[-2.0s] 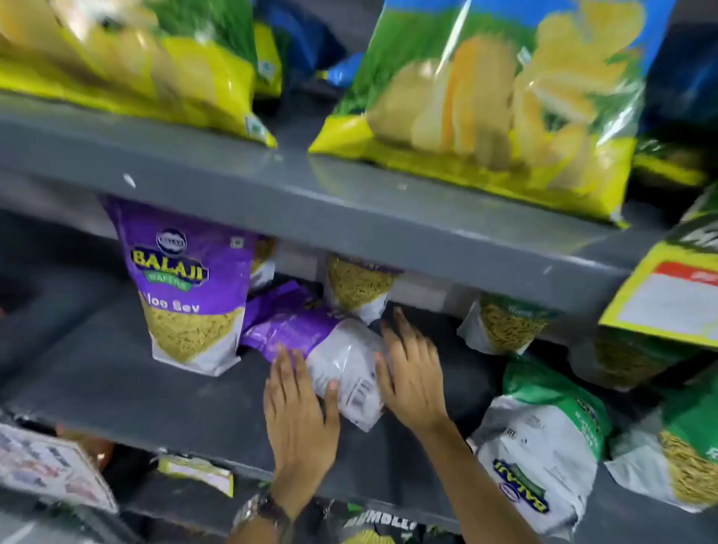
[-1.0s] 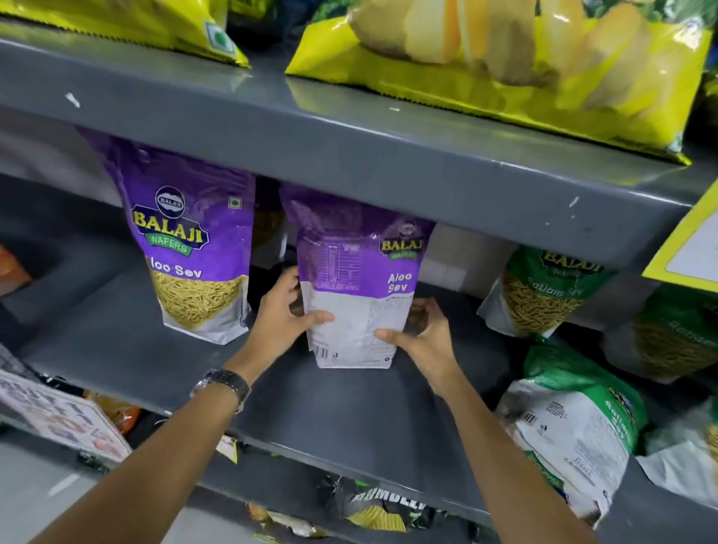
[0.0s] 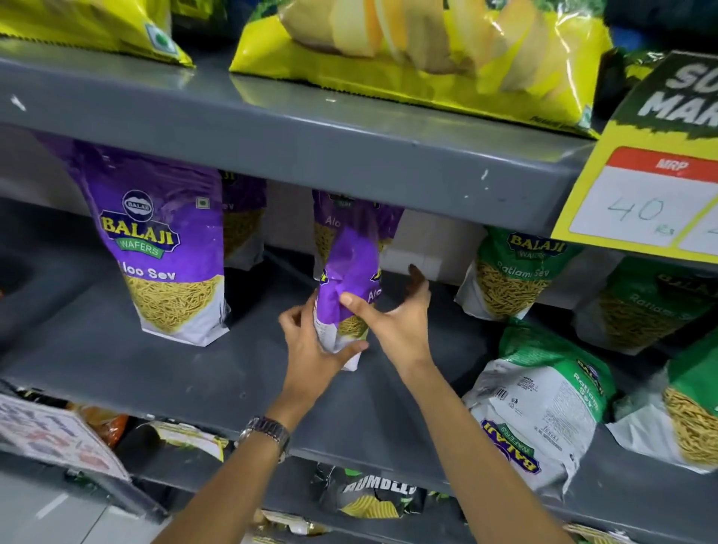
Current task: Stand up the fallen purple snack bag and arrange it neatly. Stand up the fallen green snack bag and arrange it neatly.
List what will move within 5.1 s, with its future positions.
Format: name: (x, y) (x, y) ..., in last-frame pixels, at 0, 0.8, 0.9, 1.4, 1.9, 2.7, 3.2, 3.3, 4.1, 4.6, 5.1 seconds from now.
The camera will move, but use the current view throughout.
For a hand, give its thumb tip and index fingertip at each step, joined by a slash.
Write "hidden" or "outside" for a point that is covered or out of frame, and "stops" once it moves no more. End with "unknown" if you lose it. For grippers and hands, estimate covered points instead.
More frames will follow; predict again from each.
purple Aloo Sev snack bag: (348, 292) (344, 275) (345, 275) (344, 279) (336, 287) stops
green Ratlami Sev snack bag: (541, 406) (541, 406) (541, 406) (541, 406) (541, 406) (548, 406) (578, 344) (575, 342) (562, 343) (547, 334) (566, 341)
left hand: (367, 347)/(323, 292) (315, 327)/(304, 288) (311, 326)/(301, 288) (305, 328)/(298, 292) (294, 326)/(271, 288) (515, 424)/(491, 390) (525, 387)/(502, 334) (520, 389)/(495, 336) (574, 425)/(512, 345) (505, 387)/(485, 340) (521, 394)/(500, 341)
right hand: (339, 298)/(398, 267) (334, 332)/(369, 294) (336, 332)/(370, 295) (332, 335)/(366, 298) (354, 339)/(401, 307) (557, 430)/(568, 424) (579, 377)/(628, 357) (574, 381)/(629, 362) (558, 355)/(610, 327) (575, 376)/(596, 336) (571, 386)/(588, 352)

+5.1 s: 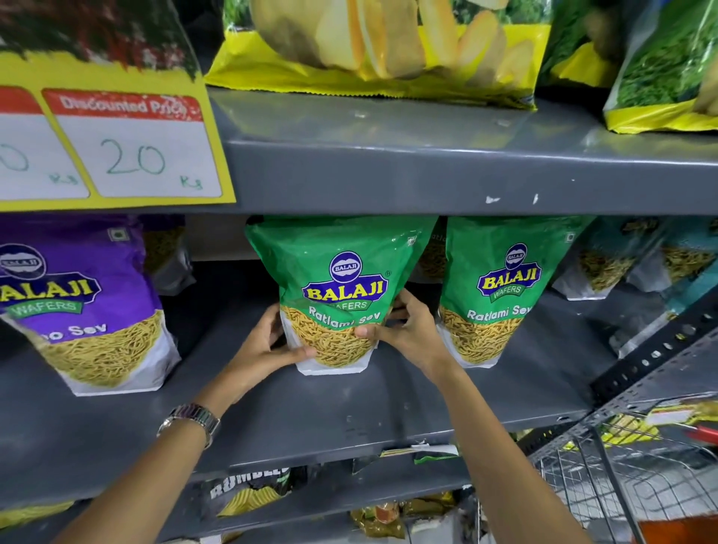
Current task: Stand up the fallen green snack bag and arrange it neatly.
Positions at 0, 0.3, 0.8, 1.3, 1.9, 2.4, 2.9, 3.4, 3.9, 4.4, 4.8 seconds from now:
green Ratlami Sev snack bag: (339, 292) (338, 292) (341, 292) (341, 285) (341, 285) (341, 285) (341, 285) (341, 285) (347, 319) (357, 334) (359, 332)
green Ratlami Sev snack bag: (503, 287) (503, 287) (503, 287) (503, 287) (482, 277) (524, 310) (527, 311) (543, 315) stops
left hand: (317, 353)/(302, 306) (277, 293)/(277, 276) (278, 276)/(293, 277) (288, 348)/(269, 333) (478, 354)/(446, 318) (515, 397)/(471, 359) (513, 404)/(462, 343) (330, 353)/(267, 305) (330, 390)/(304, 344) (338, 409)/(305, 370) (339, 413)/(308, 371)
right hand: (357, 331)/(374, 295) (366, 331)/(377, 300) (367, 327)/(376, 300) (403, 336)/(424, 315) (489, 348)/(504, 311) (532, 386)/(539, 344) (543, 385)/(571, 343) (349, 359)/(397, 309) (366, 390)/(377, 350) (377, 409)/(386, 366) (372, 412)/(382, 365)

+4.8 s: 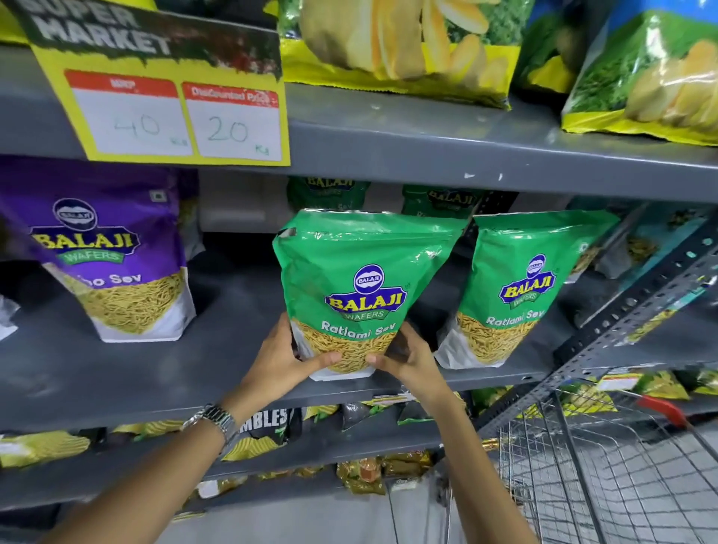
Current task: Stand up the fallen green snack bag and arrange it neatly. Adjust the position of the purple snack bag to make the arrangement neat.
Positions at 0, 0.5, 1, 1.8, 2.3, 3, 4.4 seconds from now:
purple Aloo Sev snack bag: (101, 249) (101, 249) (122, 242) (102, 290) (90, 290) (106, 286) (106, 286)
left hand: (341, 356)/(314, 325) (81, 310)/(22, 292) (104, 314)/(92, 280) (67, 375)/(67, 327) (46, 372)/(21, 315) outside outside
right hand: (366, 361)/(377, 323) (158, 361)/(204, 304) (152, 309)/(172, 278) (137, 364)/(155, 333) (154, 375)/(189, 337) outside outside

